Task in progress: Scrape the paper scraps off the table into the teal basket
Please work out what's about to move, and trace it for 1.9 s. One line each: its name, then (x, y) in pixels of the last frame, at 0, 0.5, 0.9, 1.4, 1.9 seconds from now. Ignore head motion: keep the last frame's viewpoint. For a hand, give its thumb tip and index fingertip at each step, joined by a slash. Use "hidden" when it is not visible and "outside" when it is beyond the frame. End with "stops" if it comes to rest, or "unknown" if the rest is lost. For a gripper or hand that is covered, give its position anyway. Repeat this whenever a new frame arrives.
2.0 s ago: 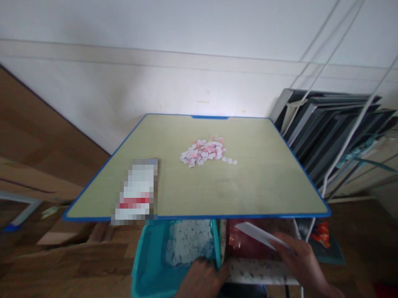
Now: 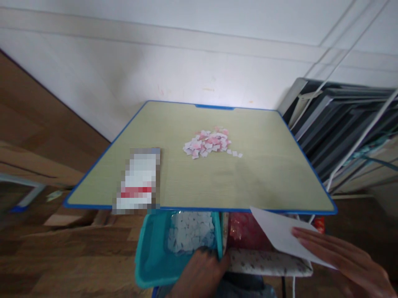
white sheet scraper: (288, 235) (296, 245) (288, 240) (294, 244) (285, 238)
right hand: (322, 268)/(302, 244) (344, 296)/(313, 258) (323, 274)/(298, 250) (335, 290)/(308, 258) (315, 270)/(292, 248)

